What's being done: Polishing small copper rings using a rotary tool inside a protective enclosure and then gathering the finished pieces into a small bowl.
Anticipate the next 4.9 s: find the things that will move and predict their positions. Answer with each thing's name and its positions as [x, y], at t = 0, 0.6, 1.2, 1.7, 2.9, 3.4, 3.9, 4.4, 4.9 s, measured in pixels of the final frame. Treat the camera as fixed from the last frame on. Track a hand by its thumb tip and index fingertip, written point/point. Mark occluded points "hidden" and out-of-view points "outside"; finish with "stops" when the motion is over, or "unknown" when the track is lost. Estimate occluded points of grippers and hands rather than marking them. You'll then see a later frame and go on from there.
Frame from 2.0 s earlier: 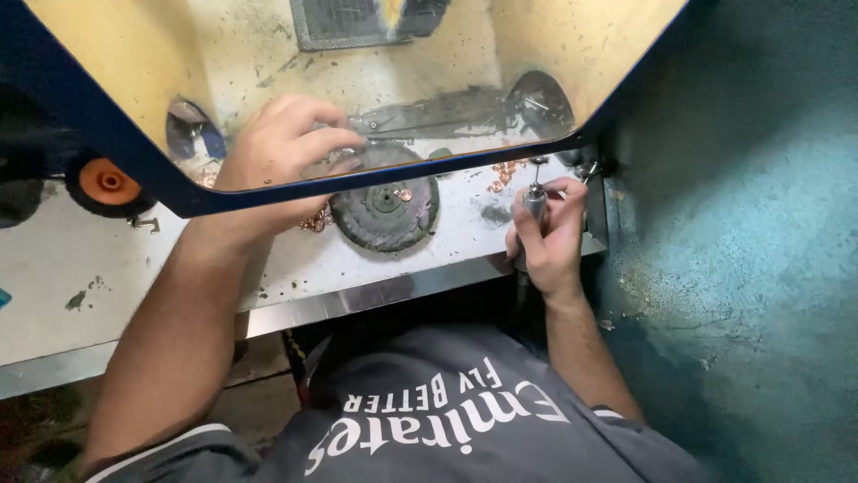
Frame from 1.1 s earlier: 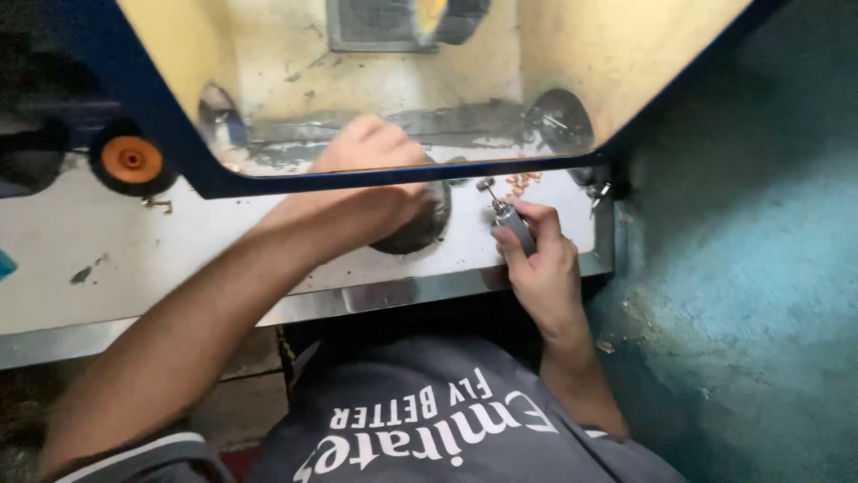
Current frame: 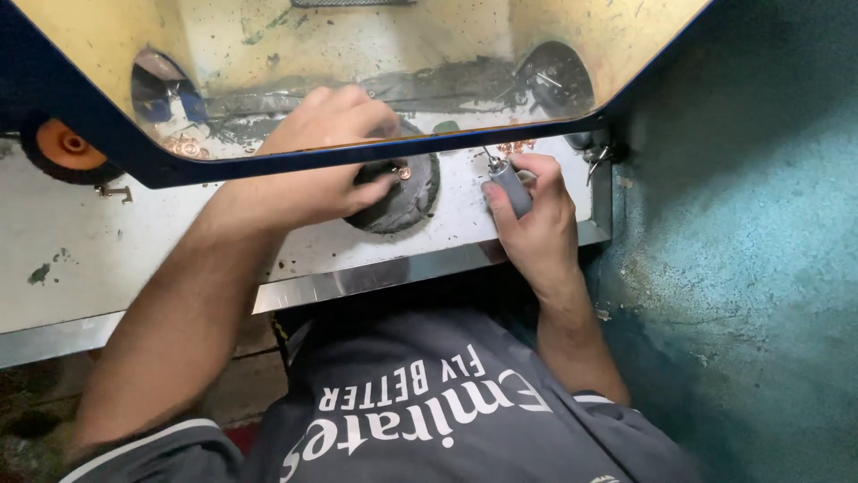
grey rotary tool handpiece: [511, 188] [483, 208] [467, 208] stops
left hand: [392, 175]/[390, 143] [392, 170]/[397, 147] [394, 159]/[388, 157] [394, 158]/[391, 158] [399, 159]/[392, 161] [392, 157]/[390, 163] stops
right hand: [488, 190]/[518, 163] [467, 218]/[480, 187] [451, 214]/[466, 191] [457, 212]/[472, 188] [447, 212]/[463, 189] [454, 216]/[472, 191] [451, 210]/[471, 179] [454, 213]/[473, 183] [455, 215]/[474, 187]

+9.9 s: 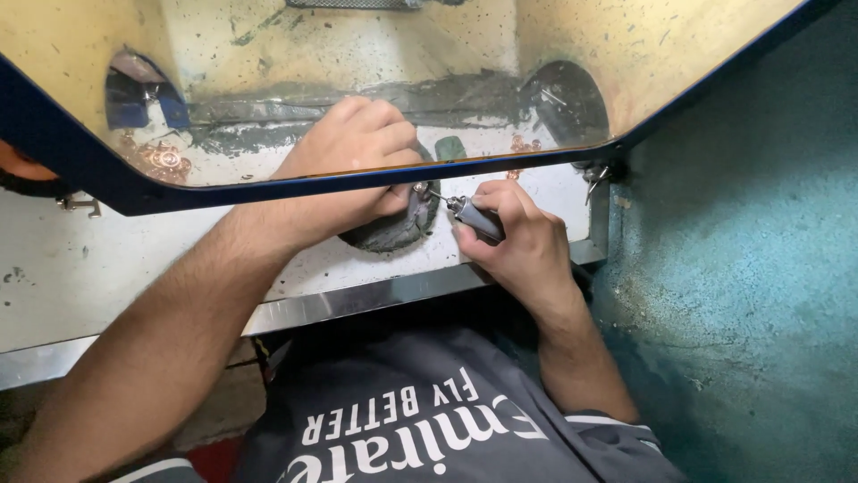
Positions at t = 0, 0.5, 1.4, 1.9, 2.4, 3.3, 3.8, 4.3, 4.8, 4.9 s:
grey rotary tool handpiece: [477, 220] [471, 217] [478, 216] [486, 212] [485, 207] [530, 212] [527, 217] [528, 220] [534, 217] [540, 216]
left hand: [404, 177]/[392, 175] [404, 172]/[401, 174] [399, 170]/[400, 174] [406, 160]/[404, 164] [398, 151]/[400, 171] [407, 156]/[398, 164] [401, 168]/[394, 169] [280, 201]/[297, 173] [704, 480]/[697, 478] outside/[734, 474]
right hand: [458, 226]/[480, 203] [453, 224]/[474, 196] [460, 225]/[480, 197] [460, 219]/[480, 192] [469, 215]/[481, 191] [507, 212]/[535, 192] [507, 217]/[534, 198] [504, 221]/[533, 201] [515, 213]/[544, 197] [517, 212]/[548, 199]

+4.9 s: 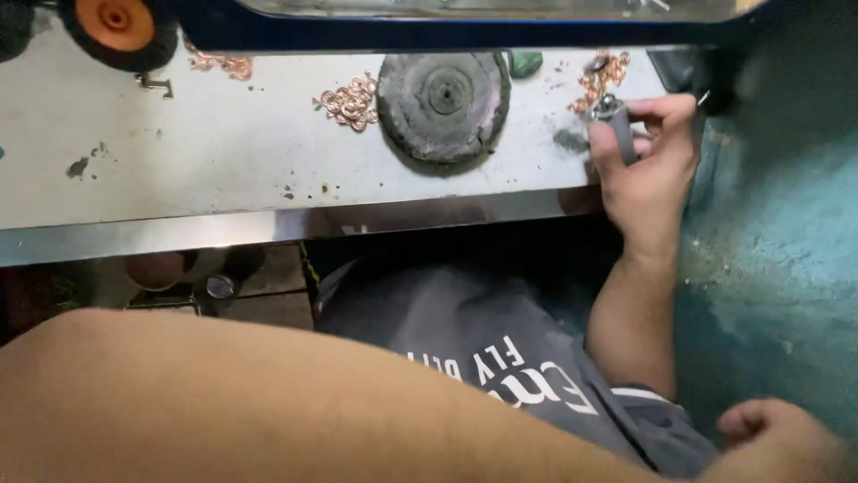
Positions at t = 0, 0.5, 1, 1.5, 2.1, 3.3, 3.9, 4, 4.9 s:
grey rotary tool handpiece: [617, 131] [639, 120] [668, 135] [639, 140] [572, 107] [544, 140] [541, 139] [533, 137] [532, 136]
left hand: [782, 463]/[803, 455] outside [542, 105]/[547, 89] [531, 88]/[535, 85] [490, 94]/[484, 90] [451, 80]/[456, 65] [455, 80]/[462, 67] [456, 82]/[463, 66] [459, 62]/[469, 51]
right hand: [591, 127]/[630, 112] [641, 109]/[653, 106] [673, 123]/[693, 119] [632, 134]/[664, 125] [551, 110]/[582, 84] [515, 142]/[547, 115] [510, 142]/[536, 112] [506, 142]/[531, 110] [513, 146]/[535, 108]

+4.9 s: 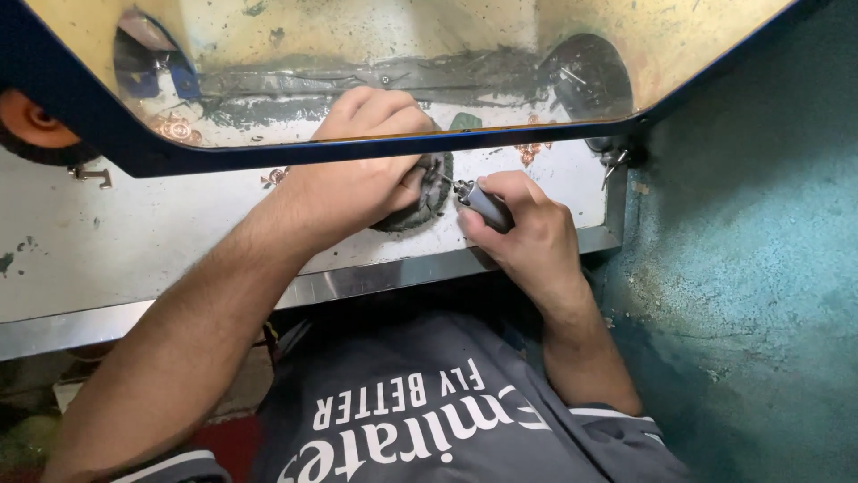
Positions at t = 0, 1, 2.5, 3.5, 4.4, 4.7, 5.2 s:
grey rotary tool handpiece: [485, 207] [490, 213] [494, 199] [494, 221] [476, 222] stops
right hand: [469, 214]/[486, 183] [471, 218]/[488, 190] [471, 210]/[486, 186] [468, 223]/[497, 202] [457, 222]/[482, 203] [459, 222]/[485, 203] [457, 220]/[483, 195]

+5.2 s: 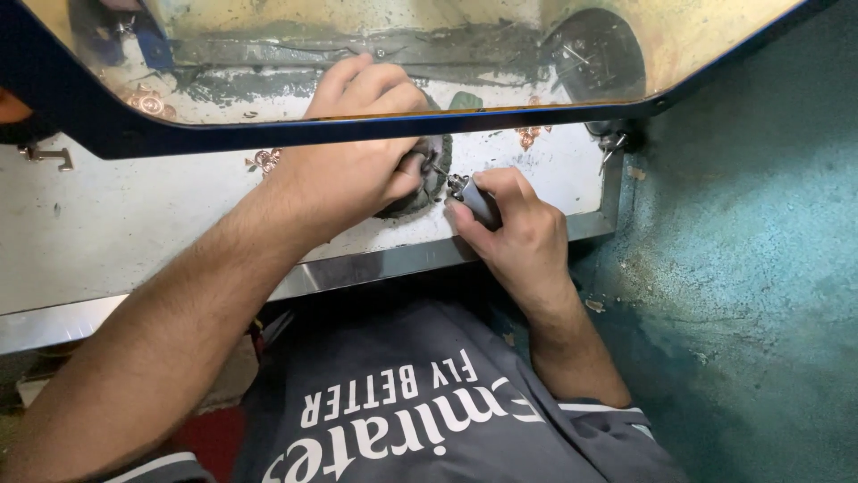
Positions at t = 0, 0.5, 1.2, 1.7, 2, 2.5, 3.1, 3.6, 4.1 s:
grey rotary tool handpiece: [477, 204] [478, 197] [494, 188] [492, 189] [489, 187] [484, 188] [485, 191] [488, 191] [525, 199]
left hand: [413, 146]/[420, 130] [410, 147]/[419, 129] [407, 137]/[423, 121] [401, 141]/[418, 122] [400, 144]/[418, 120] [406, 149]/[419, 119] [402, 147]/[419, 120] [406, 142]/[419, 126] [322, 167]/[322, 154]
right hand: [456, 206]/[485, 180] [455, 204]/[487, 175] [470, 197]/[486, 173] [471, 197]/[486, 172] [468, 195]/[484, 169] [464, 195]/[485, 168] [460, 201]/[483, 171] [468, 197]/[489, 169] [499, 197]/[527, 178]

